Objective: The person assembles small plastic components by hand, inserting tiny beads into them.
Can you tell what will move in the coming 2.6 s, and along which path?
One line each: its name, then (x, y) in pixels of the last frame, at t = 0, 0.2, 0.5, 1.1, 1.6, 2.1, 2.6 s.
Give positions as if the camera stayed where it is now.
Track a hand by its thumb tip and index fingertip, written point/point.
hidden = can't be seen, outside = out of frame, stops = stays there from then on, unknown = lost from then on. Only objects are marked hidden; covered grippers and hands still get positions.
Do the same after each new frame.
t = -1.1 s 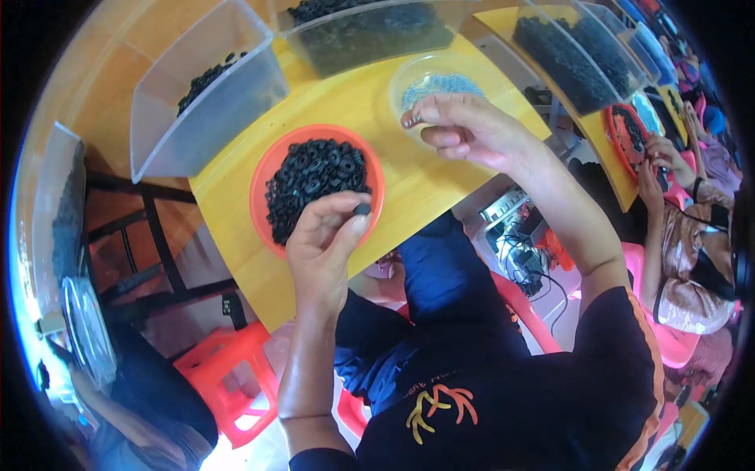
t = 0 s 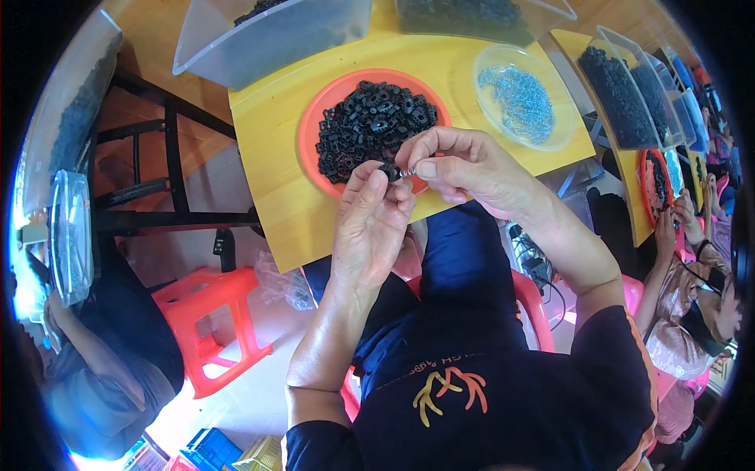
black plastic housing: (389, 172) (392, 178) (388, 191) (391, 234) (373, 237) (373, 236) (370, 232)
small metal spring: (407, 173) (403, 182) (401, 189) hidden hidden hidden hidden
left hand: (372, 176)/(376, 161) (375, 182)/(379, 168) (373, 197)/(378, 177) (384, 241)/(382, 226) (367, 244)/(366, 226) stops
right hand: (425, 165)/(417, 170) (417, 173)/(412, 178) (415, 181)/(410, 186) (422, 201)/(418, 192) (395, 210)/(392, 183) (395, 211)/(386, 173) (405, 202)/(402, 185)

